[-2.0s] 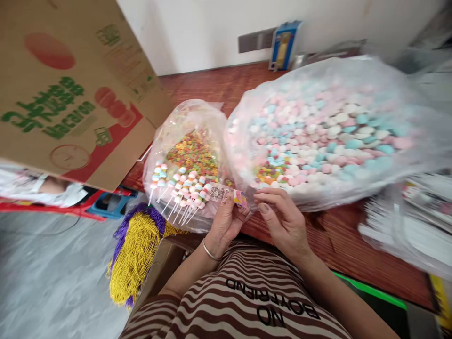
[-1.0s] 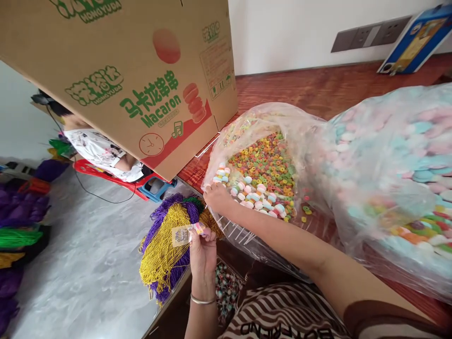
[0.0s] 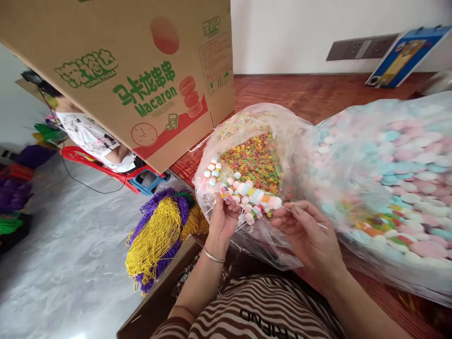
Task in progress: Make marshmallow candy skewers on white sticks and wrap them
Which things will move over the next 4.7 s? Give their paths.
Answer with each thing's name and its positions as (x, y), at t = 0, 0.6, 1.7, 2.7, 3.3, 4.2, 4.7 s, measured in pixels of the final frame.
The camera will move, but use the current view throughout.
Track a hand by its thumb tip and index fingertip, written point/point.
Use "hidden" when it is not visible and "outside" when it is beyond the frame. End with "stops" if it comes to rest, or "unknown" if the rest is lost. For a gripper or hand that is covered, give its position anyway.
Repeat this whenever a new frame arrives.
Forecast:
clear printed candy wrapper: (220, 200) (278, 210) (319, 221) (311, 224) hidden (321, 223) (318, 222)
marshmallow skewer with white tip: (263, 199) (363, 252) (383, 270) (397, 274) (399, 277) (418, 282) (417, 287)
left hand: (216, 188)/(224, 200) (292, 205)/(288, 213) (344, 225)/(321, 229) (342, 224)/(318, 228) unknown
right hand: (292, 207)/(287, 209) (440, 302)/(406, 284) (420, 312)/(379, 295) (448, 334)/(446, 323) (448, 332)/(424, 332) outside outside/(443, 335)

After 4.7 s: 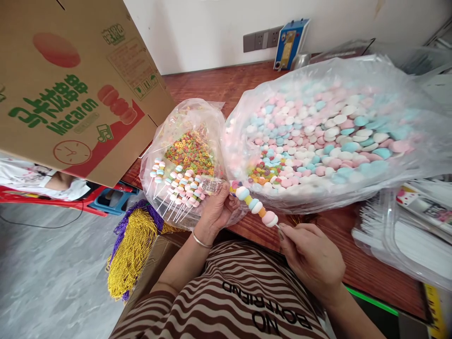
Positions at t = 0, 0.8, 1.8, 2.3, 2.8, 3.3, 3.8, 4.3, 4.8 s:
clear printed candy wrapper: (219, 186) (217, 186) (226, 185) (227, 183) (226, 182) (225, 181) (224, 182) (225, 184) (233, 183)
marshmallow skewer with white tip: (257, 206) (260, 206) (261, 209) (264, 206) (265, 202) (264, 199) (255, 202) (248, 202) (251, 202)
left hand: (230, 179)/(228, 191) (229, 183)/(225, 193) (237, 190)/(232, 193) (235, 183)/(230, 192) (241, 187)/(233, 194) (238, 184)/(234, 191) (243, 192)/(241, 186) (233, 178)/(242, 191) (253, 188)/(258, 200)
right hand: (282, 233)/(272, 229) (286, 230)/(280, 228) (285, 222)/(282, 233) (288, 221)/(283, 233) (291, 219)/(282, 228) (287, 225)/(281, 227) (277, 226)/(270, 225) (264, 224)/(262, 227) (261, 222)/(257, 222)

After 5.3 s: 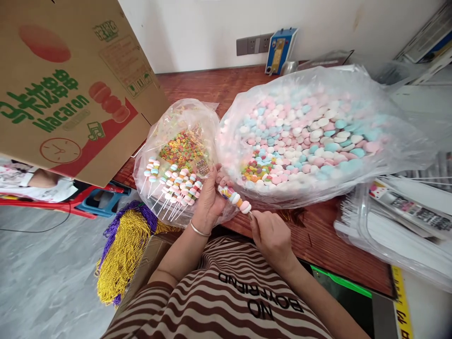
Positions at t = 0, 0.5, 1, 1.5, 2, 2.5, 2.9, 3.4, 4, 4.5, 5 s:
clear printed candy wrapper: (215, 181) (225, 177) (217, 176) (218, 177) (223, 185) (224, 181) (233, 184) (234, 184) (237, 187) (234, 192) (247, 188)
marshmallow skewer with white tip: (235, 199) (237, 196) (234, 196) (234, 193) (232, 192) (231, 192) (236, 189) (236, 189) (238, 189) (235, 194) (247, 191)
left hand: (216, 162)/(220, 167) (232, 167)/(235, 175) (224, 169)/(228, 169) (224, 167)/(229, 174) (215, 168)/(225, 163) (230, 161)/(233, 171) (227, 166)/(233, 166) (248, 179)/(250, 182) (249, 200)/(249, 196) (250, 212)/(250, 208) (257, 212)/(256, 213)
right hand: (251, 217)/(249, 213) (245, 215)/(242, 222) (245, 218)/(241, 225) (246, 212)/(244, 217) (248, 206)/(246, 216) (244, 215)/(238, 214) (249, 202)/(243, 213) (246, 205)/(248, 217) (252, 209)/(251, 220) (248, 214)/(247, 226) (254, 209)/(253, 223)

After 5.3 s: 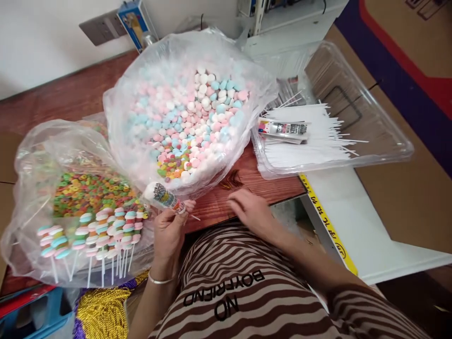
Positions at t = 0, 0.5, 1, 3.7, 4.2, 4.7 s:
clear printed candy wrapper: (167, 198) (217, 198) (210, 215) (177, 282) hidden hidden
marshmallow skewer with white tip: (168, 199) (217, 198) (210, 215) (178, 284) hidden hidden
gold twist tie: hidden (251, 186) (212, 214) (161, 253) hidden hidden
left hand: (189, 210)/(190, 210) (196, 209)/(206, 210) (208, 222)/(214, 217) (172, 276)/(156, 226) (140, 314)/(129, 290) (187, 251)/(183, 267)
right hand: (225, 203)/(228, 208) (249, 187)/(247, 190) (219, 222)/(211, 227) (166, 248)/(171, 250) (143, 274)/(126, 273) (292, 122)/(291, 126)

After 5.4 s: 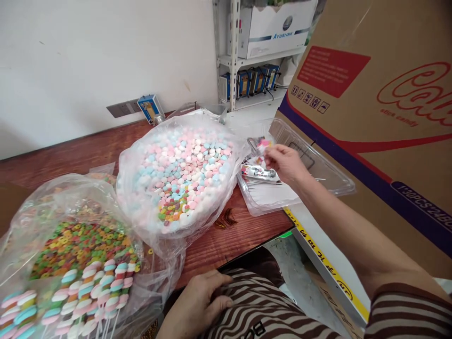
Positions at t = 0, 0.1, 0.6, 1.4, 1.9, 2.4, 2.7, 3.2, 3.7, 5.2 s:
marshmallow skewer with pink tip: (27, 314) (27, 314) (27, 314) (27, 314) (27, 314) (27, 314) (27, 314) (27, 314) (27, 314) (145, 284)
clear printed candy wrapper: (260, 148) (252, 152) (168, 254) (166, 267) (161, 268) (150, 274) (149, 277) (149, 276) (129, 285) (85, 310)
left hand: (232, 301)/(238, 285) (253, 313)/(259, 268) (175, 252)/(176, 255) (165, 262)/(163, 262) (161, 261)/(163, 264) (145, 263)/(156, 265) (157, 265)/(161, 264) (154, 264)/(160, 265) (139, 261)/(147, 277) (75, 302)/(95, 303)
right hand: (259, 149)/(263, 160) (255, 168)/(257, 170) (183, 255)/(188, 249) (180, 254)/(189, 261) (173, 254)/(187, 262) (167, 285)/(157, 275) (169, 276)/(164, 275) (164, 276)/(152, 270) (150, 286)/(132, 290) (165, 291)/(173, 296)

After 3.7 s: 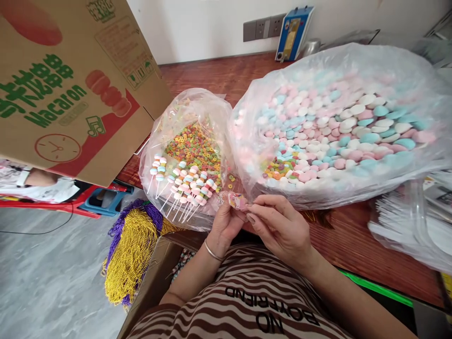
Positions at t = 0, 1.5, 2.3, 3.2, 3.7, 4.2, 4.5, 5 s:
marshmallow skewer with pink tip: (162, 169) (238, 208) (274, 218) (274, 218) (277, 217) (280, 208) (288, 203) (282, 208)
clear printed candy wrapper: (230, 201) (199, 192) (223, 192) (226, 195) (231, 196) (233, 189) stops
left hand: (236, 188)/(233, 203) (196, 183)/(201, 192) (222, 187)/(219, 187) (230, 191)/(226, 198) (234, 192)/(230, 197) (240, 182)/(236, 188) stops
right hand: (256, 217)/(245, 210) (263, 231)/(259, 237) (313, 240)/(302, 238) (311, 235)/(303, 239) (313, 231)/(308, 247) (316, 230)/(312, 234) (324, 224)/(320, 230) (319, 230)/(314, 235)

